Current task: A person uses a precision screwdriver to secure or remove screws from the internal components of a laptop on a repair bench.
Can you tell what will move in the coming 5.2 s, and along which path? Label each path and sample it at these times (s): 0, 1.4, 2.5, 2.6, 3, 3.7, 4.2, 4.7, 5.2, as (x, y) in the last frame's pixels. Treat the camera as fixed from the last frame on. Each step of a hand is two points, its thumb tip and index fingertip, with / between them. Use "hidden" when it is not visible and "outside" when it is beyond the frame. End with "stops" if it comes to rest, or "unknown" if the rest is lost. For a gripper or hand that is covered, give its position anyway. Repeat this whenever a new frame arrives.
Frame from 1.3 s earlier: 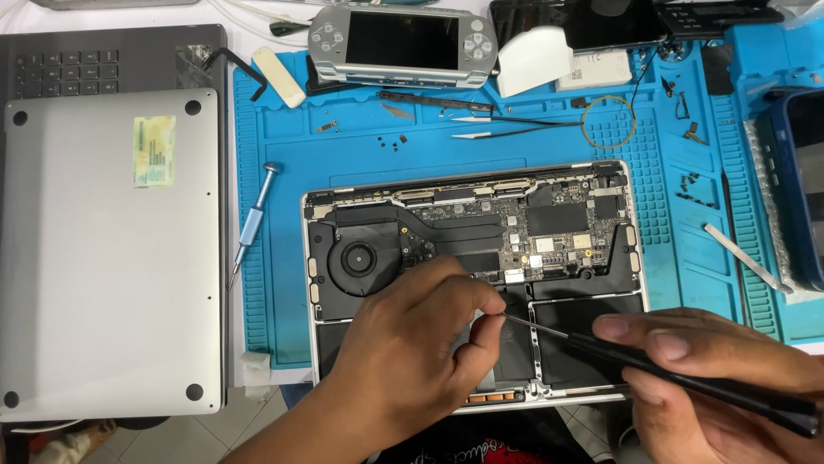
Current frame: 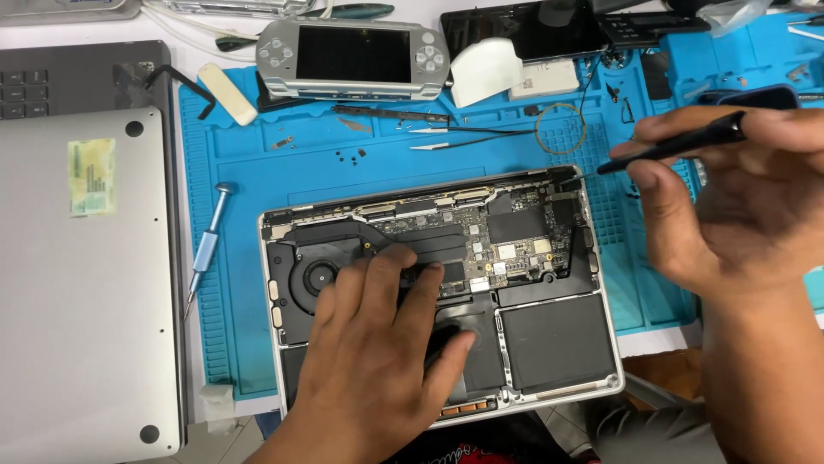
black precision screwdriver: (663, 150) (638, 146) (609, 146) (617, 150) (610, 146) (611, 142) (617, 153) (611, 152) (624, 154)
tiny black screw: (560, 183) (550, 184) (548, 188) stops
left hand: (471, 338)/(433, 273) (465, 332)/(435, 270) (462, 332)/(434, 269) (462, 330)/(434, 269) (462, 331)/(434, 270) (461, 331)/(434, 271) (452, 337)/(432, 276) (326, 160)/(320, 168) (318, 159)/(328, 180)
right hand: (644, 168)/(749, 125) (626, 166)/(715, 120) (616, 161)/(684, 120) (609, 155)/(685, 117) (612, 152)/(687, 115) (613, 156)/(681, 113) (612, 156)/(677, 127) (621, 145)/(674, 118) (642, 152)/(684, 125)

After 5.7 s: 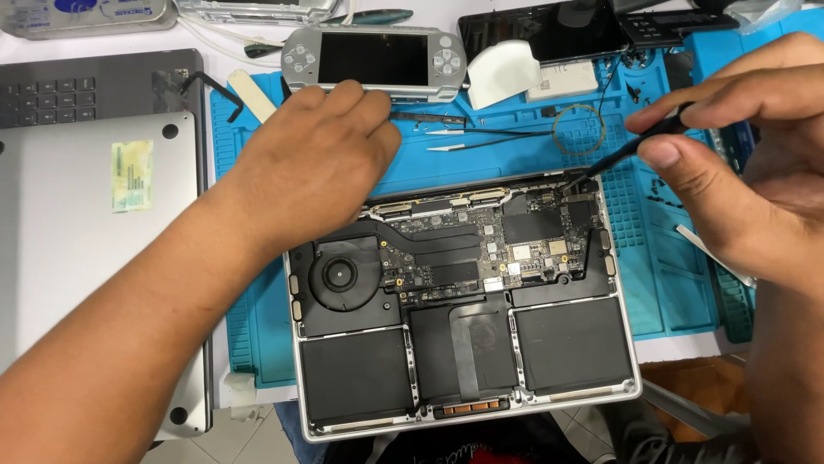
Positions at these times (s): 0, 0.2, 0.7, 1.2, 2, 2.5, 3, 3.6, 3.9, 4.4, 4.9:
black precision screwdriver: (633, 147) (632, 149) (628, 147) (661, 321) (657, 344) (626, 321) (656, 230) (654, 237) (644, 243) stops
tiny black screw: hidden hidden hidden hidden (491, 287) (488, 303) (563, 253) (567, 256) stops
left hand: (346, 148)/(358, 159) (380, 145)/(369, 149) (445, 244)/(440, 241) (466, 275)/(461, 277) (478, 284)/(465, 293) (481, 302)/(466, 313) (479, 336)/(462, 269) stops
right hand: (649, 133)/(697, 116) (644, 140)/(695, 123) (628, 163)/(702, 127) (736, 341)/(748, 300) (695, 361)/(696, 327) (615, 329)/(619, 294) (654, 249)/(747, 214) (652, 260)/(735, 218) (624, 271)/(708, 240) (627, 261)/(707, 225) (633, 263)/(708, 225)

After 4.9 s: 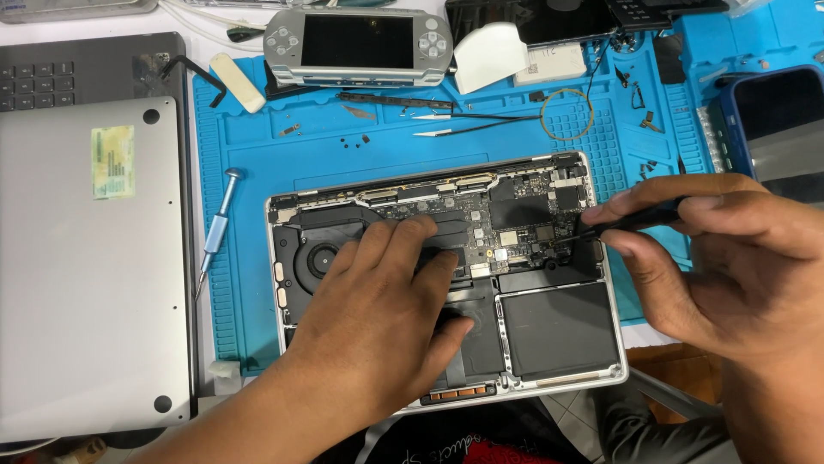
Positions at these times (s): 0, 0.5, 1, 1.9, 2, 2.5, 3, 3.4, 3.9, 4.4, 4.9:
left hand: (470, 326)/(449, 258) (469, 326)/(448, 260) (469, 325)/(448, 260) (469, 327)/(449, 261) (468, 326)/(448, 261) (351, 173)/(351, 180) (348, 153)/(342, 154) (349, 157)/(352, 145) stops
right hand: (619, 248)/(691, 206) (617, 248)/(689, 204) (611, 246)/(687, 210) (606, 250)/(692, 215) (597, 256)/(696, 228) (621, 252)/(687, 201) (627, 249)/(692, 212) (611, 260)/(699, 218) (616, 258)/(700, 211) (606, 258)/(694, 212) (600, 260)/(689, 222)

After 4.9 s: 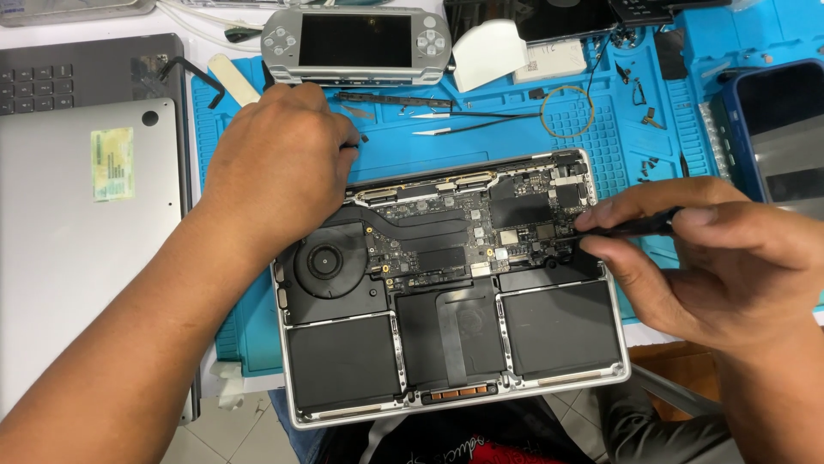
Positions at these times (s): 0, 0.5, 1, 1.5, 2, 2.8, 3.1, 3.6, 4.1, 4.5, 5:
black precision screwdriver: (624, 228) (624, 227) (624, 229) (623, 223) (630, 222) (640, 224) (656, 224) (675, 304) (682, 333) (633, 361) (579, 268)
tiny black screw: hidden hidden hidden hidden hidden hidden hidden hidden (529, 311) (488, 330) (414, 290)
left hand: (345, 152)/(350, 142) (346, 151)/(351, 142) (345, 151)/(350, 143) (344, 151)/(351, 142) (344, 151)/(353, 144) (345, 152)/(353, 145) (350, 153)/(355, 146) (502, 304)/(492, 280) (518, 316)/(510, 310) (477, 325)/(464, 341) (455, 373)/(421, 320)
right hand: (598, 257)/(688, 219) (600, 254)/(692, 214) (593, 257)/(691, 216) (626, 247)/(698, 214) (620, 241)/(708, 205) (630, 239)/(731, 207) (649, 239)/(748, 209) (690, 277)/(767, 322) (686, 302)/(670, 317) (596, 368)/(614, 331) (561, 284)/(577, 244)

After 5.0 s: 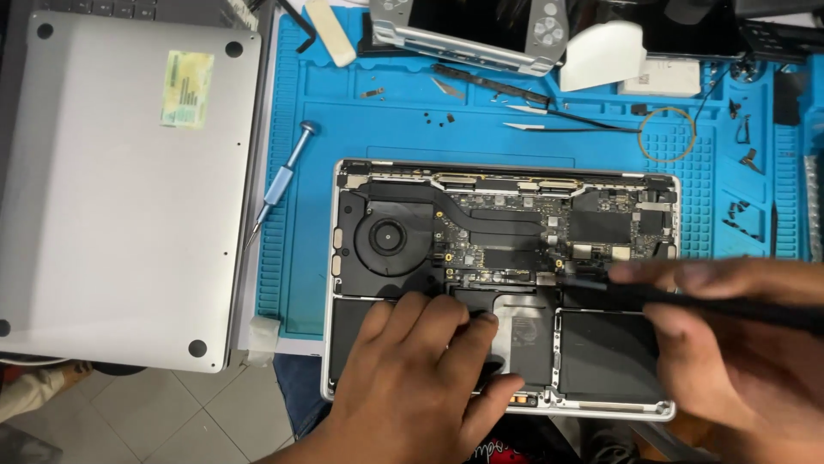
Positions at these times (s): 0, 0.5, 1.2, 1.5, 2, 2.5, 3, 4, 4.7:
black precision screwdriver: (689, 304) (554, 188) (475, 177) (473, 178) (455, 187) (438, 187) (438, 188) (452, 196) (451, 181)
tiny black screw: (514, 292) (445, 226) (409, 212) (411, 211) (414, 213) (407, 218) (404, 222) (412, 229) (410, 224)
left hand: (518, 382)/(489, 321) (485, 356)/(458, 279) (487, 341)/(444, 258) (485, 340)/(443, 259) (488, 341)/(444, 259) (486, 344)/(448, 261) (460, 345)/(430, 279) (358, 142)/(371, 132) (397, 201)/(431, 182)
right hand: (663, 316)/(693, 279) (535, 213)/(615, 149) (473, 202)/(518, 140) (473, 201)/(521, 141) (473, 219)/(489, 179) (449, 196)/(479, 154) (431, 197)/(487, 156) (431, 193)/(491, 170) (469, 196)/(509, 149)

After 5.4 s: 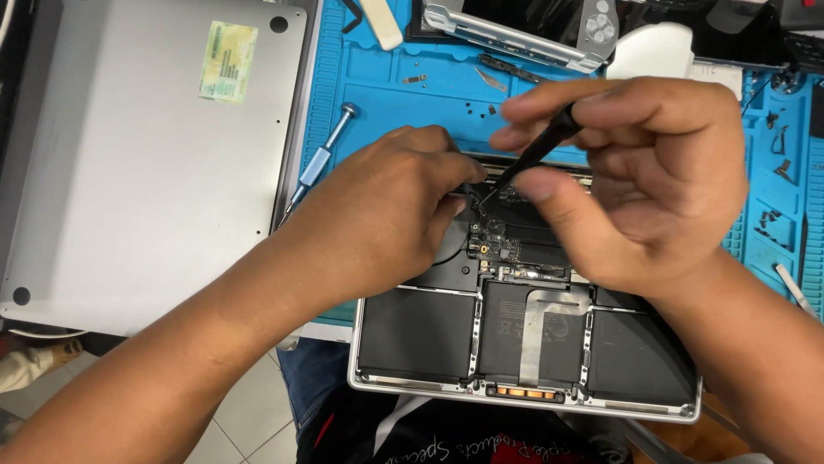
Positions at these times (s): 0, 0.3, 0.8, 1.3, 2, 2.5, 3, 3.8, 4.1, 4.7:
black precision screwdriver: (530, 157) (535, 153) (589, 175) (575, 217) (569, 219) (569, 221) (561, 229) (542, 245) (525, 247) (527, 248)
left hand: (456, 204)/(481, 188) (457, 206)/(478, 185) (449, 217)/(480, 200) (495, 305)/(490, 264) (493, 308)/(490, 262) (494, 309)/(491, 263) (497, 312)/(490, 266) (499, 304)/(486, 253) stops
right hand: (533, 184)/(607, 123) (548, 166)/(613, 115) (591, 184)/(697, 134) (578, 233)/(663, 192) (573, 235)/(653, 198) (572, 237)/(648, 201) (562, 250)/(644, 241) (525, 279)/(593, 258) (521, 278)/(557, 248) (517, 279)/(565, 255)

